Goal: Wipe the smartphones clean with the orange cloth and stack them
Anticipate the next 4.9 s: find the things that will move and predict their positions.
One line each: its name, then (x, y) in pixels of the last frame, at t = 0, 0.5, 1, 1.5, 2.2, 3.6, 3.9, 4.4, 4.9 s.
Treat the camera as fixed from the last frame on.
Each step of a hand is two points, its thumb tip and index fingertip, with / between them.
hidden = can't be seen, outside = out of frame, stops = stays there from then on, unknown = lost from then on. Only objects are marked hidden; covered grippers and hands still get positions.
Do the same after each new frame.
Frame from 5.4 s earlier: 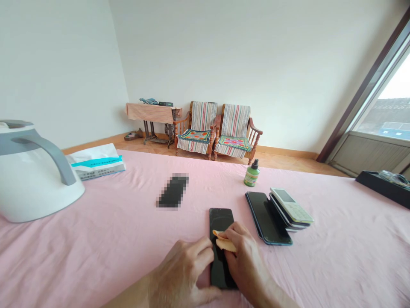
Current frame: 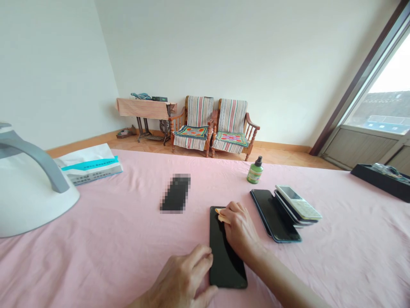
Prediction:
orange cloth: (222, 216) (219, 224) (215, 223) (212, 220) (221, 211) (240, 263) (235, 290) (235, 293) (249, 300)
left hand: (207, 292)/(218, 262) (209, 286)/(217, 262) (206, 286)/(216, 264) (206, 289)/(216, 265) (207, 289)/(216, 262) (207, 288)/(217, 261) (208, 287)/(219, 252) (211, 290)/(219, 261) (212, 297)/(219, 263)
right hand: (227, 218)/(219, 221) (224, 224)/(214, 226) (222, 222)/(212, 229) (219, 219)/(211, 227) (227, 216)/(219, 223) (248, 270)/(229, 265) (237, 290)/(224, 296) (234, 292)/(227, 305) (244, 303)/(232, 304)

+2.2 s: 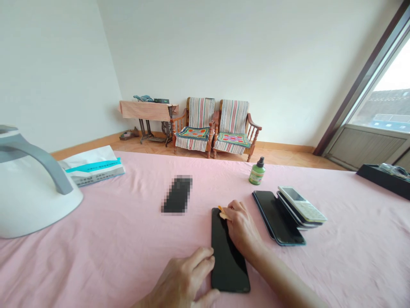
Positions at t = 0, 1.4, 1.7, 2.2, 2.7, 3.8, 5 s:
orange cloth: (224, 213) (243, 267) (238, 294) (237, 298) (252, 305) (222, 246) (226, 216)
left hand: (209, 293)/(219, 266) (209, 292)/(219, 264) (210, 291)/(222, 255) (213, 294)/(222, 265) (215, 301)/(222, 266) (213, 300)/(223, 278) (213, 300)/(220, 273)
right hand: (229, 218)/(221, 226) (251, 274)/(231, 269) (239, 295)/(227, 301) (237, 296)/outside outside (228, 251)/(215, 253) (230, 219)/(220, 223)

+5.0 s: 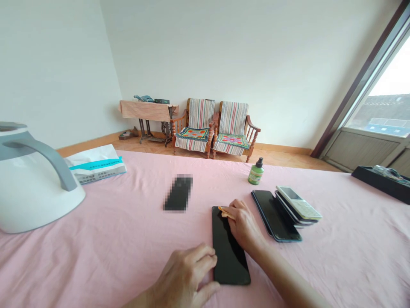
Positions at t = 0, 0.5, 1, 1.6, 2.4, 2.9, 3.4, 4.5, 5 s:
smartphone with black screen and gold back: (228, 244) (229, 244) (228, 244) (229, 244) (228, 244) (229, 243) (222, 239) (207, 231) (218, 232)
orange cloth: (226, 213) (222, 212) (217, 213) (219, 208) (237, 223) (248, 233) (245, 230) (229, 247) (250, 215)
left hand: (214, 291)/(221, 267) (217, 286)/(226, 271) (218, 286)/(226, 273) (216, 287)/(226, 274) (217, 287)/(227, 274) (213, 284)/(226, 275) (216, 287)/(224, 255) (203, 255)/(196, 275) (200, 250)/(197, 265)
right hand: (230, 216)/(220, 221) (227, 214)/(217, 218) (225, 215)/(214, 219) (225, 211)/(215, 214) (237, 224)/(229, 227) (236, 222)/(239, 232) (237, 220)/(234, 228) (218, 235)/(219, 245) (246, 209)/(241, 211)

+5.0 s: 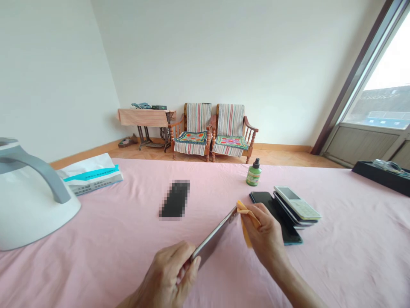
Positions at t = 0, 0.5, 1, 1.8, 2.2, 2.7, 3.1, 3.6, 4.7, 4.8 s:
smartphone with black screen and gold back: (213, 239) (211, 236) (211, 237) (211, 236) (212, 236) (210, 236) (210, 236) (212, 237) (208, 232) (207, 232)
orange cloth: (247, 219) (226, 218) (232, 220) (235, 218) (208, 244) (217, 236) (216, 236) (219, 238) (224, 235) (233, 224)
left hand: (194, 260)/(191, 276) (191, 250)/(194, 260) (192, 250)/(194, 259) (193, 250)/(195, 260) (194, 250)/(197, 259) (195, 252)/(194, 262) (197, 253)/(193, 263) (197, 255)/(193, 268) (191, 251)/(190, 266) (190, 251)/(188, 265)
right hand: (242, 213)/(237, 215) (233, 223)/(221, 217) (234, 223)/(223, 217) (237, 222)/(227, 218) (215, 245)/(202, 236) (221, 236)/(209, 228) (219, 242)/(205, 232) (222, 243)/(209, 233) (228, 233)/(219, 232) (233, 225)/(227, 221)

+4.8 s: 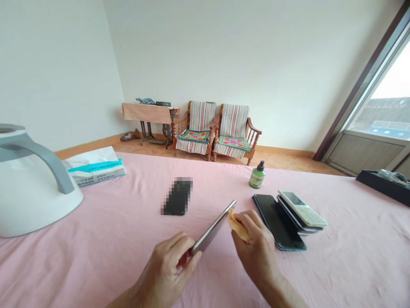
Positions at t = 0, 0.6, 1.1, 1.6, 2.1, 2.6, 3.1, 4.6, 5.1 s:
smartphone with black screen and gold back: (211, 232) (213, 235) (211, 234) (209, 225) (209, 225) (206, 226) (207, 219) (218, 247) (231, 262)
orange cloth: (237, 225) (234, 227) (234, 224) (244, 222) (241, 222) (245, 223) (256, 217) (245, 219) (226, 232)
left hand: (194, 250)/(192, 265) (195, 254)/(194, 265) (191, 248)/(192, 256) (190, 233)/(196, 222) (192, 231)/(198, 223) (191, 232)/(192, 226) (191, 228)/(191, 223) (215, 261)/(211, 247) outside/(231, 290)
right hand: (237, 227)/(231, 222) (235, 226)/(225, 217) (237, 221)/(229, 216) (242, 208)/(237, 211) (243, 219)/(237, 224) (241, 217)/(238, 220) (248, 210)/(249, 217) (239, 215)/(243, 229) (229, 234)/(226, 244)

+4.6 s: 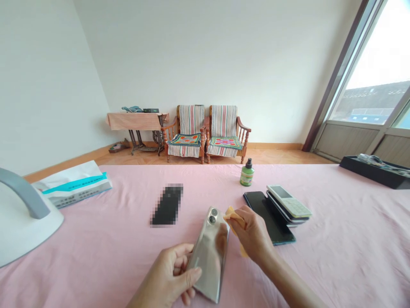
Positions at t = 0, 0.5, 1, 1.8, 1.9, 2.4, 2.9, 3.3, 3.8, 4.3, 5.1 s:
smartphone with black screen and gold back: (209, 253) (224, 266) stops
orange cloth: (235, 220) (217, 236) (215, 234) (218, 245) (218, 240) (216, 243) (224, 237) (222, 242) (220, 244) (221, 231) (215, 230)
left hand: (205, 269)/(202, 253) outside/(225, 296) outside/(223, 288) (217, 305)/(220, 291) (218, 305)/(220, 291) outside/(215, 300) outside/(215, 291) outside/(216, 294) outside/(216, 296) (217, 307)/(215, 295) outside/(215, 294)
right hand: (229, 217)/(234, 231) (220, 237)/(217, 249) (220, 235)/(212, 245) (216, 240)/(206, 246) (217, 239)/(207, 244) (217, 240)/(208, 245) (221, 238)/(217, 248) (219, 241)/(214, 253) (216, 243)/(212, 255) (220, 234)/(215, 241) (216, 231)/(212, 240)

